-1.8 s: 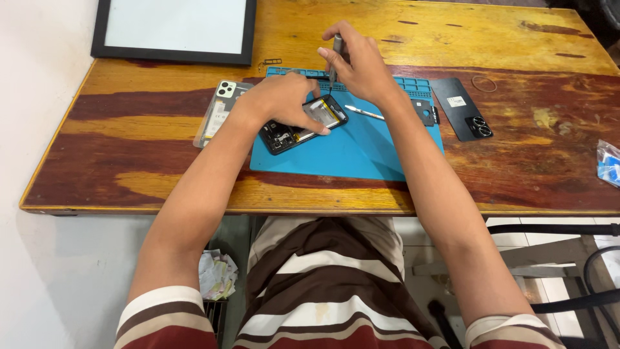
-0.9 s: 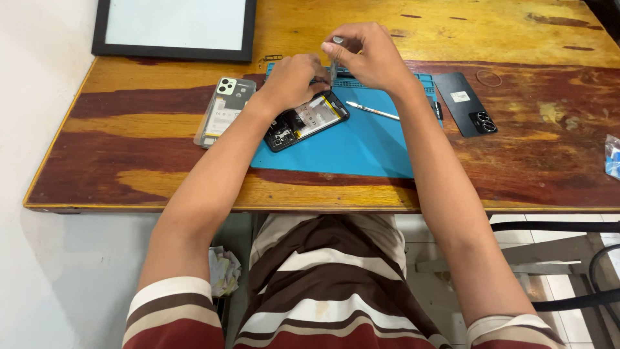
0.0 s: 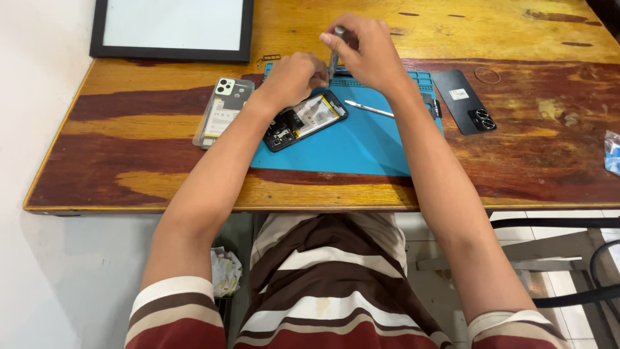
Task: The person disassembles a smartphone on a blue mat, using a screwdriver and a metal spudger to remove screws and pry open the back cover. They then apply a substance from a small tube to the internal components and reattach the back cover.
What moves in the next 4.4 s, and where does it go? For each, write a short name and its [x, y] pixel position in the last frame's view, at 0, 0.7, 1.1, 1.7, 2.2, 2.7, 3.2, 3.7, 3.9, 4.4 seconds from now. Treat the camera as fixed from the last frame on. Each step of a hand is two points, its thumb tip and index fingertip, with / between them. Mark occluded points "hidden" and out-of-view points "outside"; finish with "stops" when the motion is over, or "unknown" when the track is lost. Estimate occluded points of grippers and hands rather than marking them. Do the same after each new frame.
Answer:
silver precision screwdriver: [335, 53] [348, 41] [346, 40] [340, 33] [333, 23] [332, 24] [331, 24] [330, 23] [324, 33] [285, 85]
left hand: [321, 82]/[323, 80] [318, 77]/[320, 75] [319, 59]/[309, 71] [313, 47]/[314, 58] [294, 29]/[303, 45] [298, 28]/[305, 47] [298, 28]/[306, 48] [294, 25]/[310, 40] [271, 17]/[293, 31] [262, 19]/[282, 35]
right hand: [324, 38]/[334, 37] [337, 20]/[343, 20] [337, 19]/[343, 18] [337, 12]/[341, 10] [341, 11]/[340, 7] [338, 12]/[338, 9] [336, 13]/[336, 10] [335, 13]/[334, 9] [330, 16]/[335, 2] [276, 72]/[282, 60]

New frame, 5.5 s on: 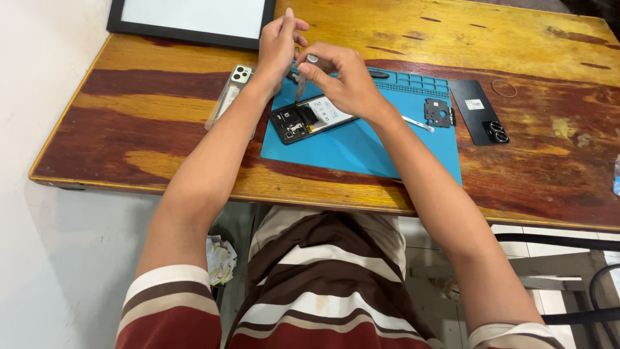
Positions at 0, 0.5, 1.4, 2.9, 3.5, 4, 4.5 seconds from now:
silver precision screwdriver: [304, 80] [299, 85] [363, 68] [364, 43] [372, 35] [370, 43] [364, 26]
left hand: [289, 12]/[306, 30] [292, 12]/[307, 31] [302, 20]/[312, 39] [337, 40]/[342, 52] [335, 35]/[339, 46] [323, 33]/[324, 49] [325, 25]/[329, 41]
right hand: [296, 68]/[300, 63] [288, 79]/[292, 66] [354, 81]/[353, 75] [347, 44]/[350, 45] [353, 23]/[350, 31] [368, 7]/[366, 21] [361, 12]/[365, 16]

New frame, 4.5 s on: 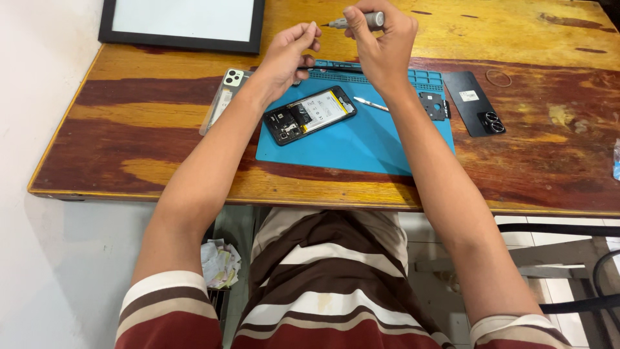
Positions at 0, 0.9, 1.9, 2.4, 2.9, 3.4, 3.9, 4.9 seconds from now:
silver precision screwdriver: [352, 22] [355, 21] [353, 22] [360, 14] [308, 91] [306, 96] stops
left hand: [313, 24]/[319, 39] [316, 25]/[318, 42] [316, 25]/[319, 41] [300, 11]/[325, 37] [282, 7]/[314, 36] stops
right hand: [348, 9]/[352, 13] [355, 2]/[356, 11] [351, 2]/[353, 10] outside/[368, 2] [288, 68]/[307, 88] [283, 78]/[301, 89] [281, 81]/[300, 97] [285, 84]/[290, 98]

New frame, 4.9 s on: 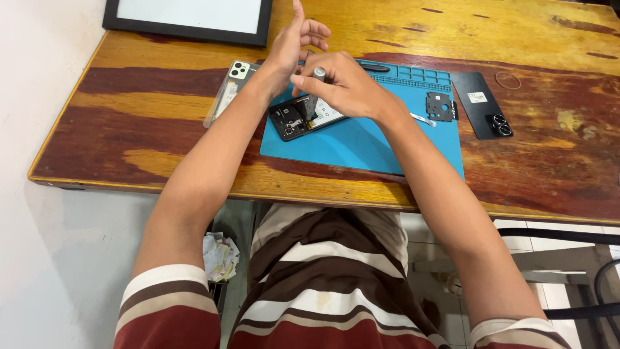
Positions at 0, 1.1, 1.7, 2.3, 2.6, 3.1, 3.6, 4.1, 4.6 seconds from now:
opened black smartphone: [314, 115] [314, 115] [314, 115] [319, 115] [320, 114] [325, 112] [333, 70] [326, 69] [320, 70]
silver precision screwdriver: [314, 96] [304, 99] [327, 67] [392, 59] [397, 69] [411, 63] [395, 78] [403, 88] [403, 88]
black phone back cover: [480, 105] [480, 105] [480, 105] [480, 105] [480, 105] [480, 105] [480, 105] [468, 110] [468, 111]
left hand: [294, 6]/[325, 39] [296, 10]/[327, 43] [326, 45]/[320, 64] [336, 120]/[331, 84] [334, 121]/[324, 94] [341, 120]/[338, 82] [349, 63]/[343, 50] [329, 50]/[342, 49] [308, 28]/[335, 39]
right hand: [294, 82]/[298, 97] [295, 83]/[301, 104] [310, 43]/[310, 67] [362, 68]/[373, 74] [363, 81]/[369, 80] [382, 82]/[390, 73] [367, 97]/[371, 88] [453, 89]/[469, 71] [448, 91]/[476, 84]

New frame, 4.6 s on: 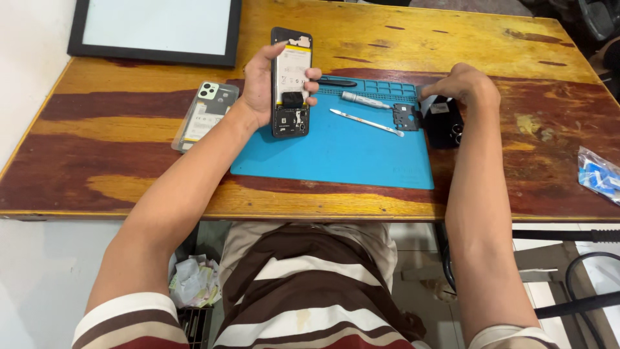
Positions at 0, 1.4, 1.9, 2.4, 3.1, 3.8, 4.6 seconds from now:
opened black smartphone: [291, 83] [310, 97] [279, 74] [292, 75] [296, 68] [278, 77] [253, 69]
black phone back cover: [441, 116] [312, 95] [280, 72] [293, 74] [295, 68] [274, 79] [243, 79]
left hand: [280, 42]/[308, 52] [311, 78]/[328, 85] [278, 62]/[286, 35] [295, 72]/[303, 31] [281, 19]/[291, 17] [252, 9]/[248, 36] [206, 5]/[228, 34]
right hand: [422, 98]/[448, 90] [318, 51]/[331, 36] [313, 56]/[309, 68] [321, 57]/[303, 64] [315, 47]/[328, 72] [289, 63]/[318, 74] [277, 102]/[296, 111]

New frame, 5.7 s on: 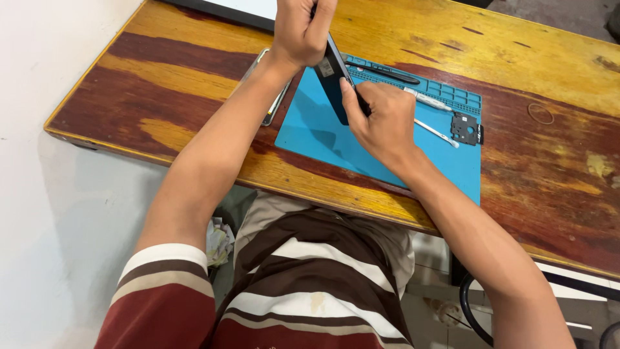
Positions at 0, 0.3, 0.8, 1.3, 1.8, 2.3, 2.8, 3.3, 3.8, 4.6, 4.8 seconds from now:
opened black smartphone: [335, 64] [340, 68] [335, 77] [370, 75] [366, 98] [358, 116] [358, 126] stops
black phone back cover: [330, 72] [335, 70] [334, 76] [373, 72] [370, 96] [363, 108] [368, 114] [457, 68] [459, 84] [443, 82] [480, 100]
left hand: outside/[322, 23] outside/[328, 15] [336, 11]/[325, 36] [380, 68]/[361, 49] [354, 126]/[366, 81] [341, 134]/[352, 96] [342, 140]/[353, 96] [366, 137]/[382, 90] [362, 144]/[375, 106] [329, 35]/[324, 36] [339, 43]/[335, 43]
right hand: [342, 82]/[363, 108] [355, 70]/[367, 92] [324, 118]/[359, 62] [380, 108]/[384, 73] [383, 129]/[376, 96] [370, 147]/[376, 108] [374, 124]/[385, 113] [482, 50]/[483, 73] [468, 79]/[484, 87] [431, 86]/[447, 73] [404, 94]/[406, 72]

